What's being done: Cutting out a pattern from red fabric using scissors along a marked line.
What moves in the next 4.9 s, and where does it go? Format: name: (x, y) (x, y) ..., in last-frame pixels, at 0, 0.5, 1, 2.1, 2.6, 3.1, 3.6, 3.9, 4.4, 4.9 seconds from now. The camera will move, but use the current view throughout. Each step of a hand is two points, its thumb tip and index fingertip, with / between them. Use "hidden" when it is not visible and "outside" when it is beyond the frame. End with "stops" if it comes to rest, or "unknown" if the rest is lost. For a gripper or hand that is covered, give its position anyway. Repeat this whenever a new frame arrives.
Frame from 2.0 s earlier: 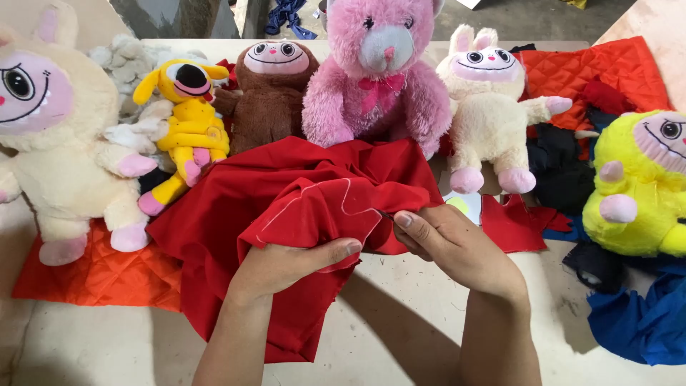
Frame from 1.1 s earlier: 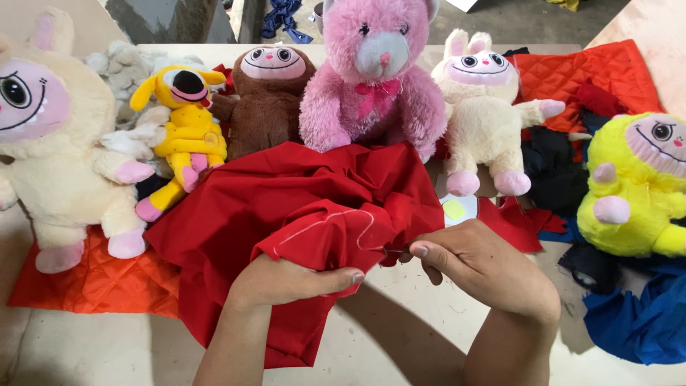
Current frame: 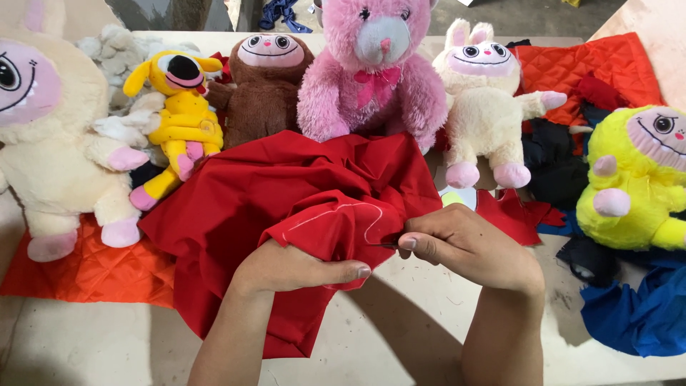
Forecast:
small dark thread snips: (388, 244) (393, 245) (390, 244) (388, 241) (387, 243) (386, 246) (383, 244) (382, 243) (386, 238) (383, 231)
left hand: (366, 264)/(371, 215) (364, 261)/(367, 217) (370, 261)/(371, 220) (370, 258)/(366, 226) (374, 259)/(367, 231) (373, 260)/(365, 236) (374, 259)/(362, 238) (371, 258)/(359, 240) (372, 256)/(356, 242) (374, 258)/(356, 247)
right hand: (400, 232)/(431, 263) (403, 234)/(427, 264) (394, 236)/(423, 265) (395, 230)/(417, 261) (391, 233)/(421, 261) (391, 236)/(420, 263) (388, 233)/(414, 262) (391, 234)/(410, 260) (393, 232)/(412, 261) (388, 225)/(409, 259)

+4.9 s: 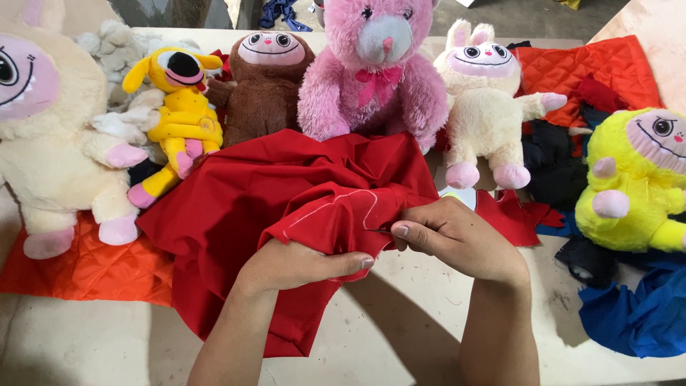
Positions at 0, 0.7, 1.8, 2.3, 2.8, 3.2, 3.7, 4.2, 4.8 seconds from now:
small dark thread snips: (385, 229) (379, 227) (377, 214) (378, 214) (374, 209) (375, 202) (376, 199) (375, 195) (373, 194)
left hand: (375, 256)/(358, 245) (375, 247)/(357, 239) (378, 239)/(362, 236) (383, 246)/(366, 244) (383, 240)/(369, 245) (394, 236)/(383, 235) (392, 250)/(379, 242) (392, 252)/(372, 247) (385, 248)/(375, 246)
right hand: (390, 223)/(411, 257) (386, 221)/(407, 254) (387, 201)/(394, 246) (388, 202)/(393, 247) (386, 201)/(390, 244) (389, 198)/(387, 239) (396, 196)/(385, 237) (391, 194)/(380, 235) (393, 193)/(373, 230)

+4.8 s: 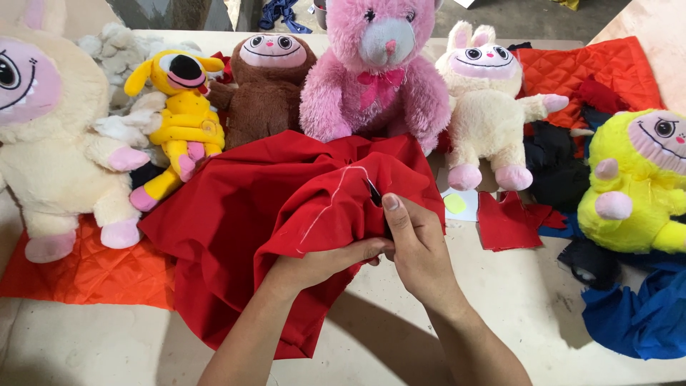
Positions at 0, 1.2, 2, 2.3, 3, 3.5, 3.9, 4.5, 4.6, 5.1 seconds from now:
large red fabric with white marked outline: (289, 220) (293, 222) (296, 228) (302, 228) (302, 221) stops
small dark thread snips: (376, 197) (432, 172) hidden hidden (445, 172) (385, 173) (403, 188) stops
left hand: (388, 251)/(377, 250) (393, 305)/(369, 298) (325, 189)/(325, 182) (290, 202)/(293, 192) (357, 153)/(350, 136) (362, 163)/(346, 143) (378, 178)/(361, 153) (393, 194)/(384, 175) (395, 196)/(386, 176) (394, 204)/(388, 188)
right hand: (395, 196)/(376, 234) (412, 185)/(395, 165) (387, 220)/(382, 166) (440, 189)/(434, 173) (433, 178)/(416, 164) (394, 189)/(368, 184) (413, 181)/(381, 173) (421, 185)/(391, 184) (426, 180)/(397, 186) (426, 187)/(398, 204)

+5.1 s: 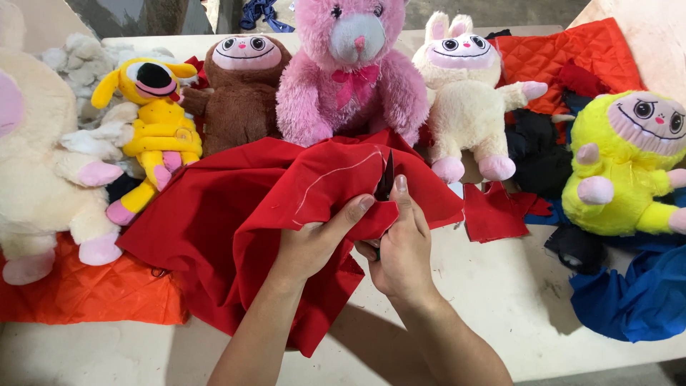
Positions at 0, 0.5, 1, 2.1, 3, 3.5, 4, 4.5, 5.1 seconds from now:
small dark thread snips: (385, 189) (381, 189) (386, 192) (388, 194) (376, 196) (376, 197) (374, 196) (376, 198) (371, 206)
left hand: (369, 205)/(362, 188) (368, 211)/(365, 197) (369, 205)/(364, 186) (373, 210)/(367, 186) (336, 216)/(336, 202) (334, 212)/(335, 197) (333, 221)/(335, 203) (331, 231)/(333, 210) (319, 239)/(320, 217)
right hand: (403, 185)/(376, 203) (403, 184)/(370, 203) (406, 189)/(373, 209) (405, 186)/(373, 209) (396, 185)/(356, 211) (394, 189)/(358, 212) (391, 184)/(358, 214) (393, 185)/(362, 216) (384, 192)/(369, 230)

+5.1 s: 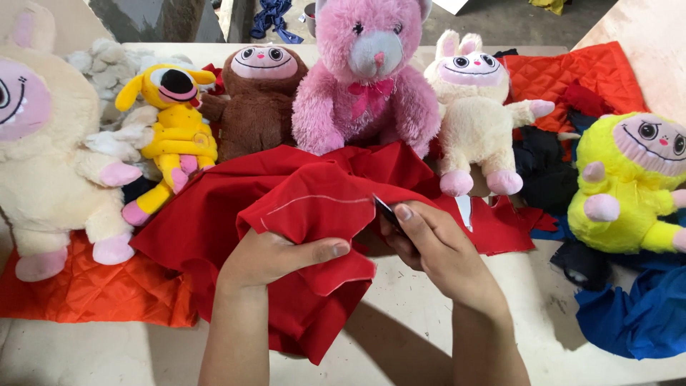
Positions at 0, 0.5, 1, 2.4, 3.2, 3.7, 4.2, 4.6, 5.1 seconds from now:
small dark thread snips: (389, 214) (456, 207) (411, 203) (380, 194) stops
left hand: (339, 245)/(341, 224) (349, 269)/(371, 247) (341, 209)/(306, 241) (352, 189)/(329, 164) (361, 189)/(336, 159) (361, 190)/(332, 159) (362, 200)/(335, 173) (357, 189)/(328, 169) (372, 208)/(344, 173)
right hand: (402, 201)/(387, 238) (426, 232)/(407, 192) (378, 213)/(376, 204) (393, 179)/(385, 225) (396, 180)/(385, 226) (392, 183)/(379, 225) (392, 181)/(381, 229) (395, 179)/(386, 229) (394, 184)/(380, 227)

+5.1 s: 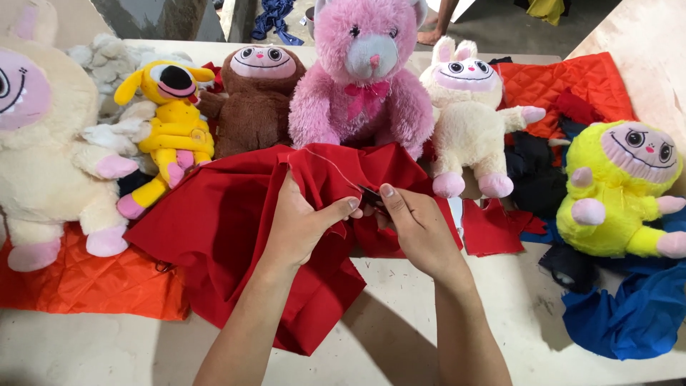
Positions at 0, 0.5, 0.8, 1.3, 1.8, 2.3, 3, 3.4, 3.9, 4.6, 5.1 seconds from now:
left hand: (365, 206)/(339, 171) (367, 215)/(342, 172) (365, 212)/(342, 169) (359, 197)/(328, 158) (365, 207)/(336, 162) (348, 206)/(325, 158) (355, 216)/(331, 163) (355, 216)/(333, 165) (367, 220)/(344, 171) (376, 219)/(349, 173) (378, 222)/(352, 177)

